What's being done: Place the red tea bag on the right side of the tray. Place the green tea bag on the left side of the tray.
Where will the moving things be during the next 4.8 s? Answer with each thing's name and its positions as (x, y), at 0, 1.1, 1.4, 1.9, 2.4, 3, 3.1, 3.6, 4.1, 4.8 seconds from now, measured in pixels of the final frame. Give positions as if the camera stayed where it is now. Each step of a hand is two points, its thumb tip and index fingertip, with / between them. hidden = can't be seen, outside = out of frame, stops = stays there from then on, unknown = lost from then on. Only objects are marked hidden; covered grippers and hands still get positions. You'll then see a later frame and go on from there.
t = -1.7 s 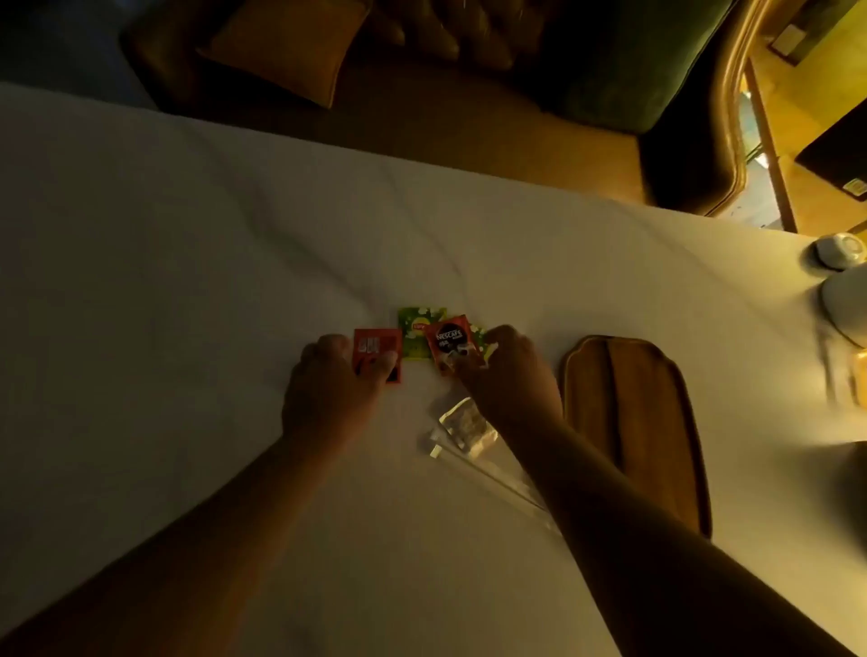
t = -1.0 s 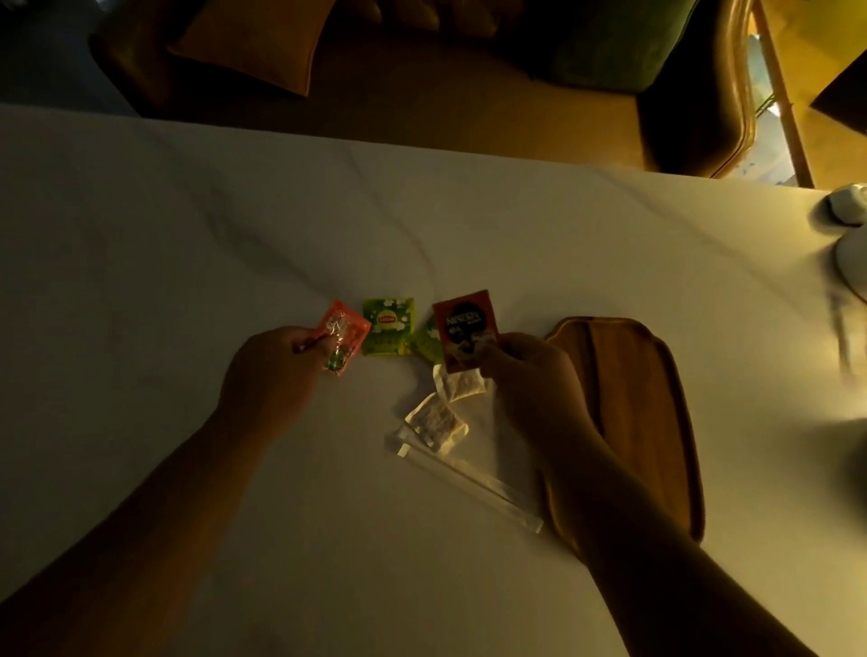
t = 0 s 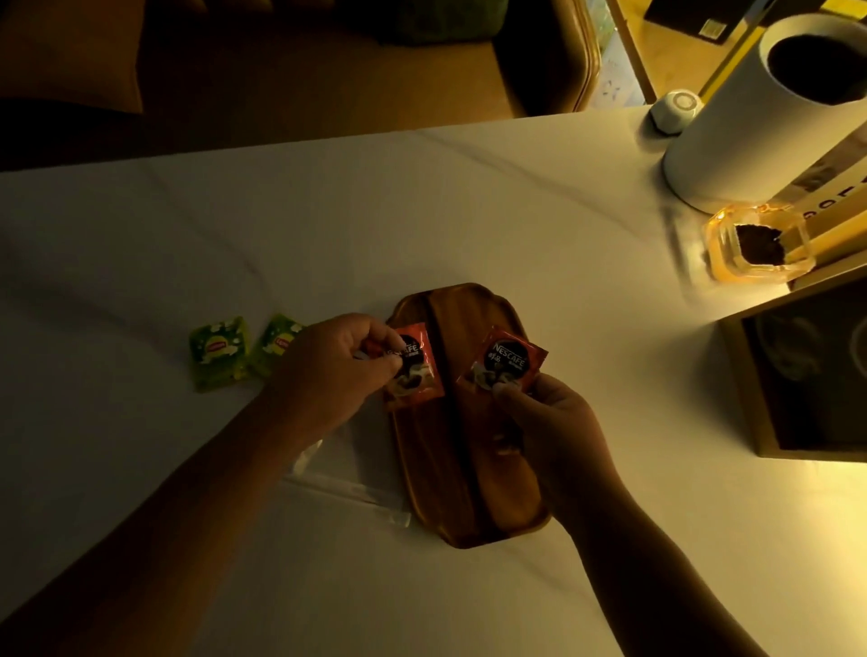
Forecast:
red Nescafe sachet: (410, 366) (471, 326) (483, 319) (482, 318) (472, 321) stops
red Nescafe sachet: (503, 364) (495, 381) (494, 370) stops
green Lipton tea bag: (219, 354) (219, 354) (219, 354) (219, 354) (219, 354) (219, 345) (206, 343) (160, 327) (379, 346) (423, 340)
green Lipton tea bag: (278, 344) (278, 344) (278, 344) (278, 344) (278, 344) (255, 379) (255, 379) (244, 325) (447, 411) (440, 398)
left hand: (401, 357)/(403, 337) (464, 363)/(479, 330) (477, 354)/(490, 320) (475, 351)/(487, 325) (232, 345)/(192, 344) (221, 349)/(194, 335) (209, 343)/(192, 332) (154, 324)/(161, 315) (345, 341)/(350, 338) (419, 377)/(426, 346)
right hand: (495, 388)/(495, 380) (483, 470)/(472, 403) (479, 456)/(470, 392) (482, 447)/(474, 388) (296, 361)/(314, 326) (257, 353)/(288, 312) (235, 379)/(283, 317) (262, 313)/(258, 317) (464, 398)/(467, 400) (433, 484)/(428, 430)

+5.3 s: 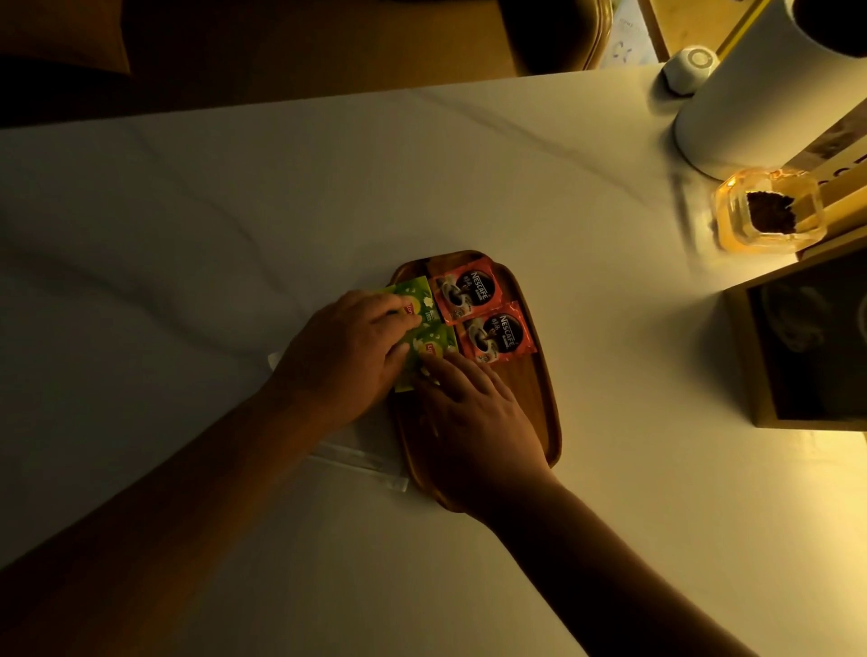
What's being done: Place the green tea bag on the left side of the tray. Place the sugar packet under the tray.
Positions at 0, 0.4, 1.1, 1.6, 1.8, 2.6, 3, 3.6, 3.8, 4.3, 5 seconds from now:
red Nescafe sachet: (469, 290) (469, 290) (479, 285) (493, 286) (491, 286) (491, 286) (490, 279) stops
green Lipton tea bag: (408, 306) (412, 303) (414, 303) (416, 304) (416, 304) (427, 296) (428, 294) (424, 290) stops
clear brown sugar packet: (294, 412) (294, 412) (294, 412) (294, 412) (294, 412) (294, 412) (294, 412) (294, 412) (294, 412) (294, 412) (290, 391)
left hand: (402, 344)/(409, 315) (402, 335)/(409, 298) (470, 305)/(480, 275) (473, 303)/(486, 273) (403, 320)/(408, 296) (407, 329)/(418, 294) (427, 339)/(425, 295) (423, 336)/(421, 292) (406, 323)/(403, 287) (292, 357)/(265, 322) (290, 419)/(255, 395)
right hand: (417, 420)/(412, 374) (415, 417)/(411, 365) (482, 382)/(483, 341) (476, 385)/(478, 341) (424, 433)/(420, 384) (417, 429)/(414, 388) (470, 334)/(478, 282) (467, 336)/(474, 285) (469, 320)/(473, 275) (321, 403)/(332, 380) (304, 363)/(307, 328)

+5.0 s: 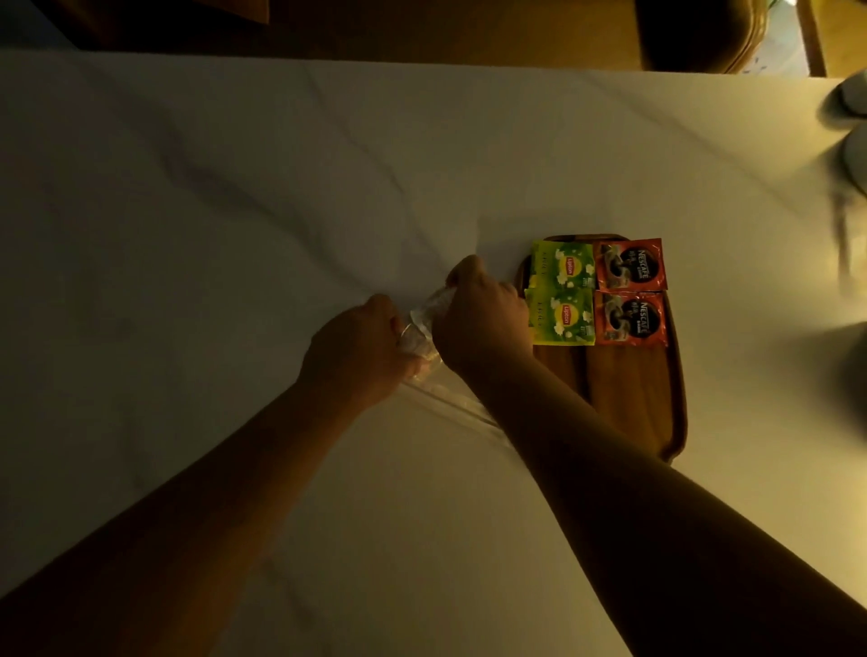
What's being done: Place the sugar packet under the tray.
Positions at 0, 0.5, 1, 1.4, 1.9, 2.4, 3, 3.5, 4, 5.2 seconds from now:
clear brown sugar packet: (416, 339) (427, 337) (480, 311) (513, 313) (562, 344) (577, 353) (584, 365) (592, 370) (597, 366) (577, 359)
clear brown sugar packet: (439, 306) (534, 341) (660, 376) (647, 369) (643, 367) (663, 374) (668, 372) (640, 368) (639, 369) (637, 362)
left hand: (425, 362)/(396, 334) (431, 339)/(412, 331) (501, 312)/(461, 306) (526, 306)/(503, 298) (559, 344)/(555, 326) (589, 355)/(589, 342) (588, 348)/(604, 344) (609, 345)/(608, 340) (621, 381)/(618, 324) (597, 427)/(595, 370)
right hand: (445, 313)/(453, 281) (558, 337)/(553, 331) (672, 378)/(677, 370) (663, 365)/(668, 357) (652, 361)/(674, 372) (663, 398)/(650, 355) (673, 371)/(667, 376) (666, 355)/(653, 339) (650, 362)/(665, 333) (609, 443)/(619, 371)

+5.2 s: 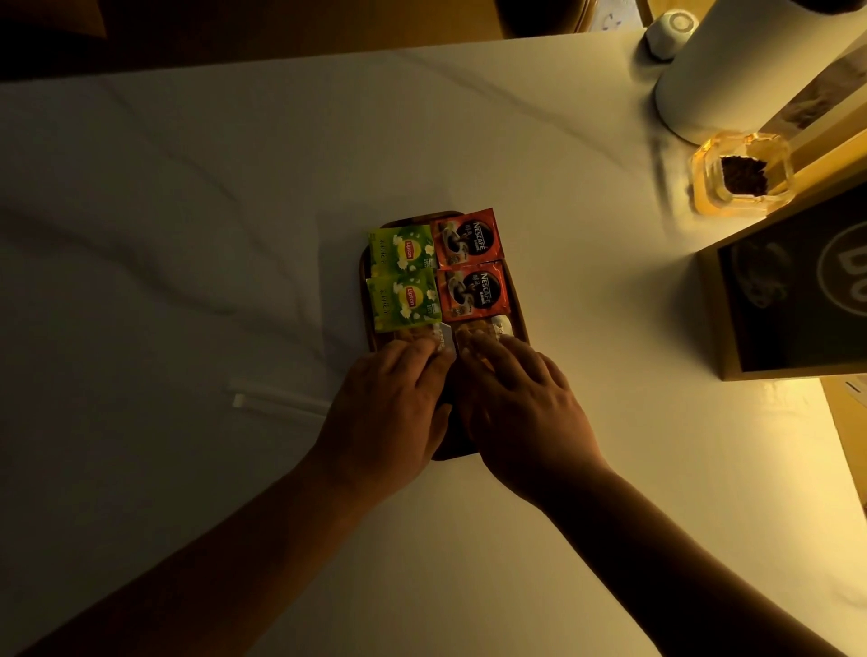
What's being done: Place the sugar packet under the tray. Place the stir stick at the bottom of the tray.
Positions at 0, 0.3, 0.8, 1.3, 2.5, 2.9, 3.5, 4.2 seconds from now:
paper-wrapped stir stick: (291, 398) (284, 412) (276, 427) (345, 428) (456, 371) (451, 377) stops
paper-wrapped stir stick: (301, 412) (301, 412) (291, 426) (342, 433) (468, 382) (466, 414) (453, 403) (455, 400)
left hand: (446, 406)/(441, 349) (376, 390)/(375, 363) (255, 432)/(247, 419) (320, 431)/(311, 429) (406, 382)/(394, 374) (405, 406)/(396, 400) (413, 439)/(397, 391) (413, 451)/(408, 407)
right hand: (469, 417)/(464, 347) (438, 419)/(435, 373) (328, 422)/(335, 399) (408, 419)/(406, 421) (539, 380)/(530, 362) (539, 402)/(533, 403) (505, 442)/(496, 388) (514, 458)/(493, 412)

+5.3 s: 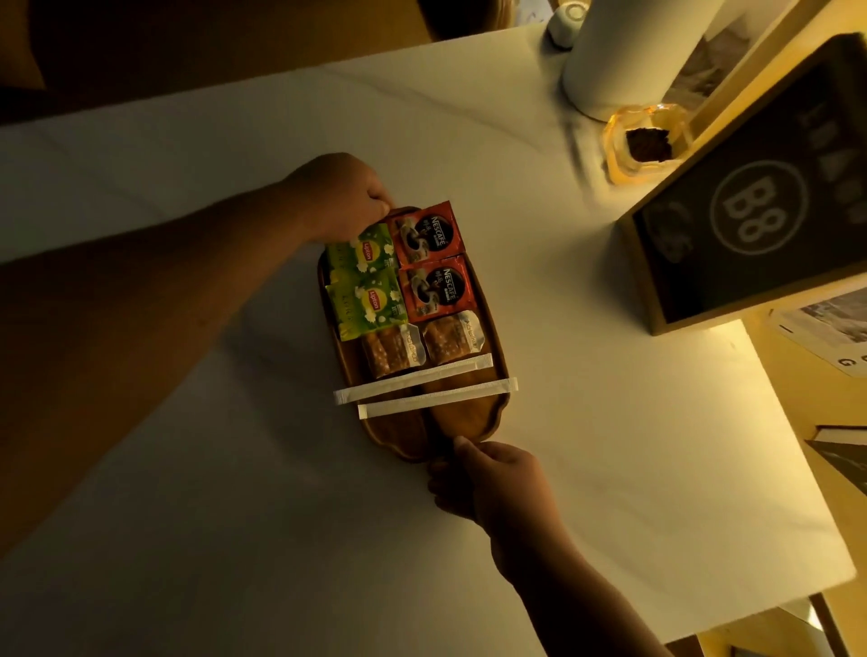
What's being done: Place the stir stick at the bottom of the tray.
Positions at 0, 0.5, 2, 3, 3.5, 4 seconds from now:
wooden tray: (413, 333) (576, 403) (616, 450) (591, 410) (590, 382) (611, 385)
left hand: (386, 204)/(392, 206) (557, 266)/(558, 260) (600, 316)/(601, 312) (579, 276)/(578, 270) (577, 254)/(575, 252) (438, 318)/(428, 302)
right hand: (462, 440)/(447, 456) (629, 517)/(608, 537) (669, 567)/(654, 585) (643, 521)/(626, 546) (650, 495)/(631, 517) (646, 481)/(633, 513)

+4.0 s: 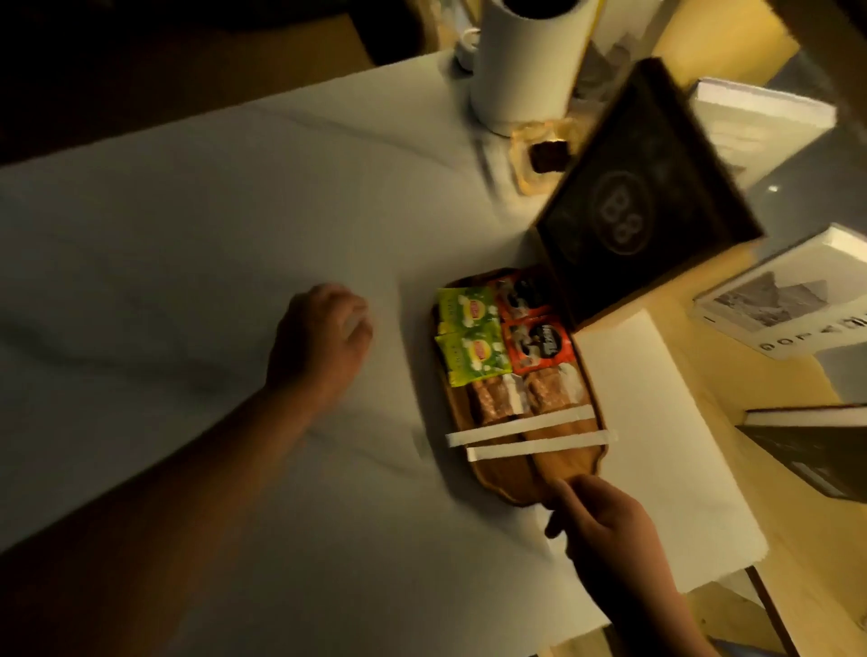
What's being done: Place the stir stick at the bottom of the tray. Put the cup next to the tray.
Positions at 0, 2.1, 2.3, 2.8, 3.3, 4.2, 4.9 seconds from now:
cup with white interior and dark handle: hidden outside (111, 526) (532, 580) (605, 566) (591, 564) (589, 559)
left hand: (355, 334)/(349, 320) (13, 655)/outside (165, 570)/(136, 510) (390, 480)/(381, 413) (402, 471)/(396, 404) stops
right hand: (545, 475)/(532, 506) outside (102, 612)/(83, 632) (461, 619)/(440, 594) (534, 572)/(516, 565) (523, 573)/(501, 567) (517, 567)/(499, 563)

